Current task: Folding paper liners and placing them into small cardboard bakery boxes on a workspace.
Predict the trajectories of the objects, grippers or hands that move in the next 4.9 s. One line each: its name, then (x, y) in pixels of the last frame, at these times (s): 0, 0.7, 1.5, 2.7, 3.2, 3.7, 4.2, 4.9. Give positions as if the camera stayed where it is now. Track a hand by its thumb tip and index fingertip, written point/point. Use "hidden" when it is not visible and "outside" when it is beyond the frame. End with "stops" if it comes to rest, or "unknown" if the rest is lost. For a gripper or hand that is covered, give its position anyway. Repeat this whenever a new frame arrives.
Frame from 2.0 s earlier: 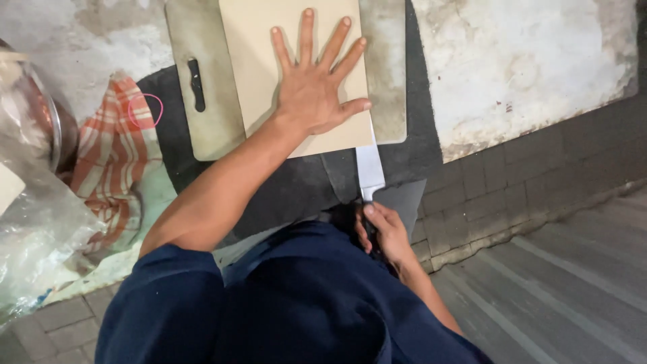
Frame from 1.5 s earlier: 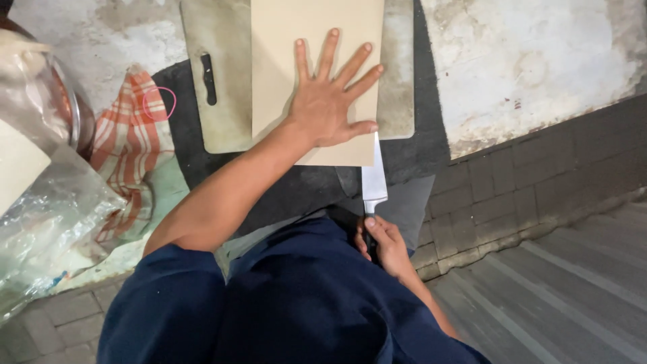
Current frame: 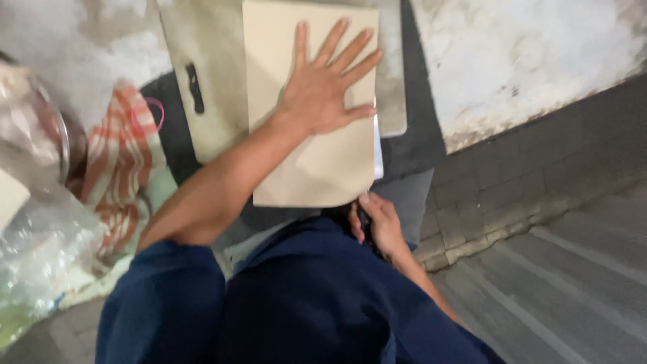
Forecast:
large kitchen knife with black handle: (378, 162) (407, 179) (420, 183) (389, 169) (380, 170) (379, 165) (381, 159) (383, 153)
stack of tan paper liners: (311, 105) (306, 123) (305, 110) (313, 118) (309, 123) stops
left hand: (379, 112)/(383, 51) (373, 134)/(375, 64) (332, 196)/(329, 198) (376, 99)/(374, 42) (383, 102)/(384, 55) (380, 100)/(388, 57) stops
right hand: (361, 193)/(355, 225) (392, 214)/(382, 224) (406, 220)/(395, 235) (378, 197)/(372, 213) (369, 201)/(362, 218) (363, 192)/(355, 209) (362, 187)/(352, 203) (367, 183)/(356, 199)

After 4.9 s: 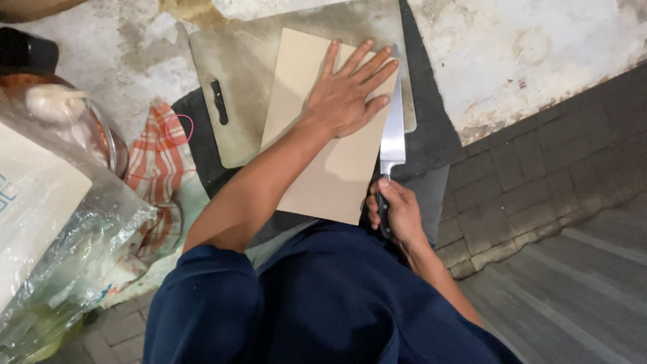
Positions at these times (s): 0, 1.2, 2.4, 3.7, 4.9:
large kitchen knife with black handle: (393, 145) (444, 85) (435, 39) stops
stack of tan paper liners: (326, 126) (323, 136) (326, 113) (324, 95) (330, 98)
left hand: (389, 99)/(396, 60) (318, 229)/(337, 194) (327, 186)/(321, 194) (342, 154)/(348, 152) (289, 113)/(288, 111)
right hand: (381, 177)/(371, 193) (460, 141)/(477, 114) (465, 85)/(474, 62) (378, 157)/(408, 97) (389, 122)/(399, 113)

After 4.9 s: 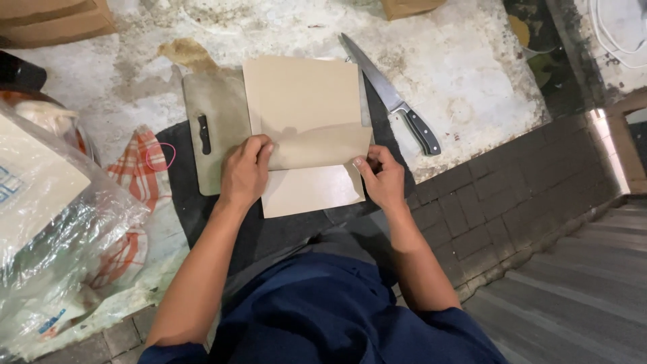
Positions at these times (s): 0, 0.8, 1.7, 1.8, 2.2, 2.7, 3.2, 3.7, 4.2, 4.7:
left hand: (270, 146)/(269, 145) (274, 159)/(256, 130) (269, 135)/(258, 114) (268, 133)/(257, 111) (269, 132)/(260, 109) (295, 135)/(288, 122) (312, 154)/(285, 114) (287, 153)/(274, 118) (288, 154)/(275, 117) (272, 155)/(267, 120)
right hand: (355, 159)/(363, 153) (352, 148)/(368, 139) (354, 148)/(370, 141) (353, 148)/(367, 143) (352, 150)/(365, 146) (352, 150)/(364, 146) (351, 150)/(364, 146) (353, 150)/(367, 141) (289, 187)/(287, 159) (330, 182)/(324, 161)

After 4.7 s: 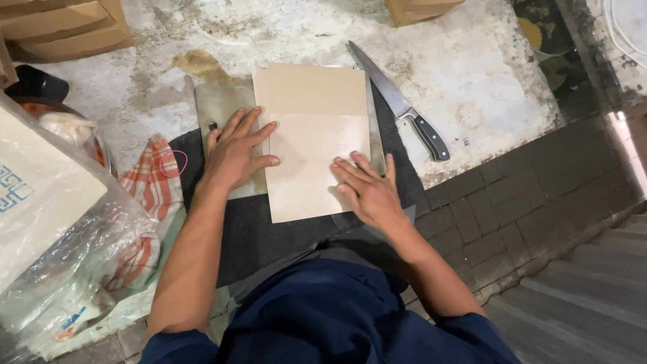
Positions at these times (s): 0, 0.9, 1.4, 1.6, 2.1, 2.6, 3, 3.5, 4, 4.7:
left hand: (280, 160)/(275, 126) (279, 158)/(264, 124) (277, 155)/(263, 126) (277, 154)/(264, 126) (277, 154)/(264, 127) (276, 154)/(263, 128) (282, 161)/(265, 127) (280, 161)/(272, 135) (280, 160)/(271, 144) (288, 159)/(280, 135)
right hand: (337, 186)/(331, 166) (376, 183)/(387, 160) (367, 184)/(376, 164) (367, 182)/(375, 164) (366, 183)/(374, 165) (366, 183)/(374, 165) (367, 182)/(373, 165) (366, 182)/(374, 165) (366, 183)/(374, 167) (367, 168)/(376, 147)

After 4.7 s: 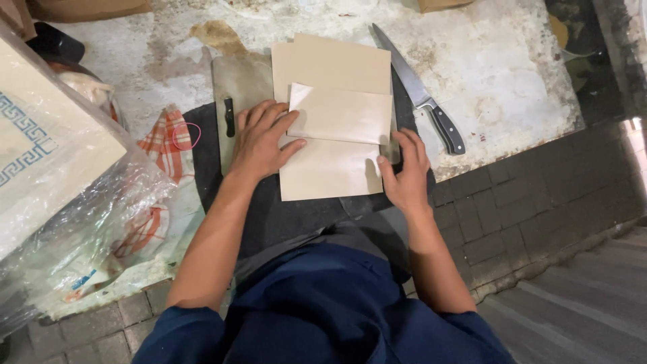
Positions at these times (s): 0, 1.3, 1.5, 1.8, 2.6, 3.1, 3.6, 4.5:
left hand: (303, 140)/(297, 115) (294, 103)/(295, 105) (295, 103)/(294, 107) (292, 107)/(291, 106) (301, 105)/(310, 98) (323, 130)/(312, 97) (313, 135)/(313, 98) (295, 136)/(308, 103)
right hand: (382, 156)/(393, 134) (366, 152)/(373, 133) (366, 152)/(373, 133) (367, 153)/(373, 134) (367, 152)/(373, 134) (367, 153)/(374, 135) (368, 153)/(374, 134) (318, 166)/(324, 134)

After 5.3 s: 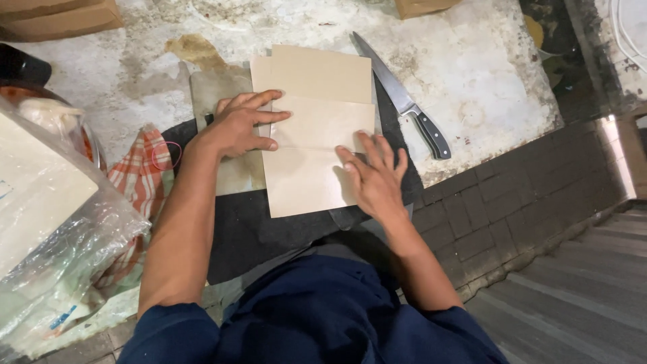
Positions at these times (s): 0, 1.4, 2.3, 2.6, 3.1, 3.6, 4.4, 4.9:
large kitchen knife with black handle: (401, 98) (401, 98) (400, 101) (401, 98) (421, 163) (363, 227) (360, 213) (352, 199)
left hand: (278, 149)/(289, 116) (302, 146)/(291, 131) (308, 128)/(284, 84) (306, 124)/(276, 95) (305, 163)/(286, 133) (303, 177)/(306, 150) (331, 205)/(326, 172) (343, 151)/(339, 118)
right hand: (348, 165)/(338, 152) (359, 180)/(368, 157) (412, 152)/(435, 128) (422, 133)/(430, 117) (425, 213)/(423, 197) (401, 278)/(393, 258) (370, 266)/(372, 242) (353, 242)/(347, 231)

